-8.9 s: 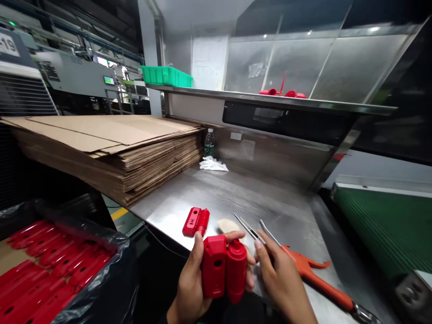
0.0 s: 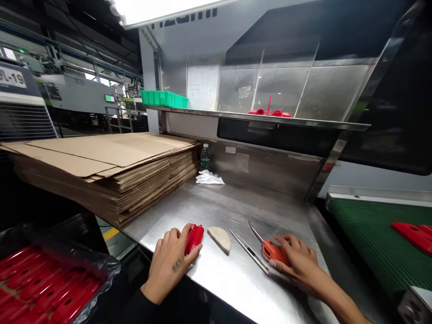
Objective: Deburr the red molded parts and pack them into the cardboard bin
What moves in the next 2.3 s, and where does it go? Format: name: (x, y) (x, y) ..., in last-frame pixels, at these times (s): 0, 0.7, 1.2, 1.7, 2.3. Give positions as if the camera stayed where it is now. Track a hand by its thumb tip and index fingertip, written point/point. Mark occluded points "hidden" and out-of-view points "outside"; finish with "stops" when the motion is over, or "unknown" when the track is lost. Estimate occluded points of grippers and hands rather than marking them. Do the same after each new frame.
red molded plastic housing: (194, 238) (204, 275) (226, 316) (221, 308) (202, 309)
metal tweezers: (249, 251) (260, 280) outside (250, 300) (240, 315)
orange air blow gun: (278, 255) (285, 262) stops
left hand: (198, 243)/(195, 227) (195, 307)/(183, 252) outside/(200, 263) (186, 316)/(201, 287) (201, 283)/(211, 274)
right hand: (271, 259)/(273, 241) (249, 249)/(243, 241) (242, 292)/(237, 295) (250, 297)/(232, 287) (224, 283)/(221, 268)

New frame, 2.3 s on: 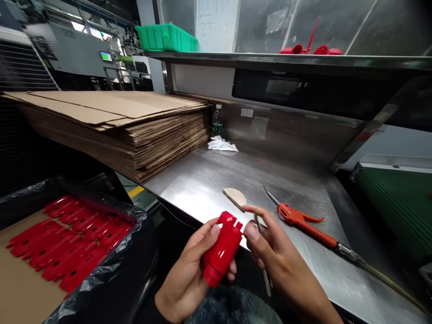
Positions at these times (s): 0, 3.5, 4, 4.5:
red molded plastic housing: (222, 248) (222, 283) (218, 255) (209, 241)
metal tweezers: (263, 255) hidden hidden (276, 212)
left hand: (222, 228)/(230, 222) (234, 228)/(245, 241) (206, 213)/(207, 205) (184, 214)/(208, 206)

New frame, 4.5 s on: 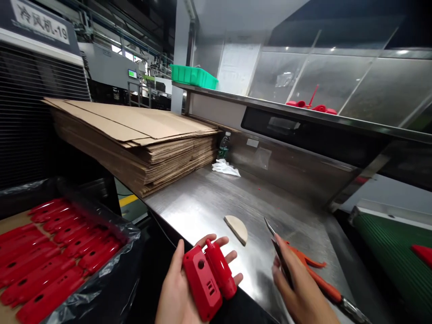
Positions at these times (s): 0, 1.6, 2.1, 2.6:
red molded plastic housing: (209, 277) (223, 277) (232, 277) (240, 278)
beige half-round felt pad: (237, 229) hidden hidden (267, 272)
metal tweezers: (278, 249) (266, 243) stops
left hand: (188, 242)/(212, 235) (216, 253)/(244, 254) unknown

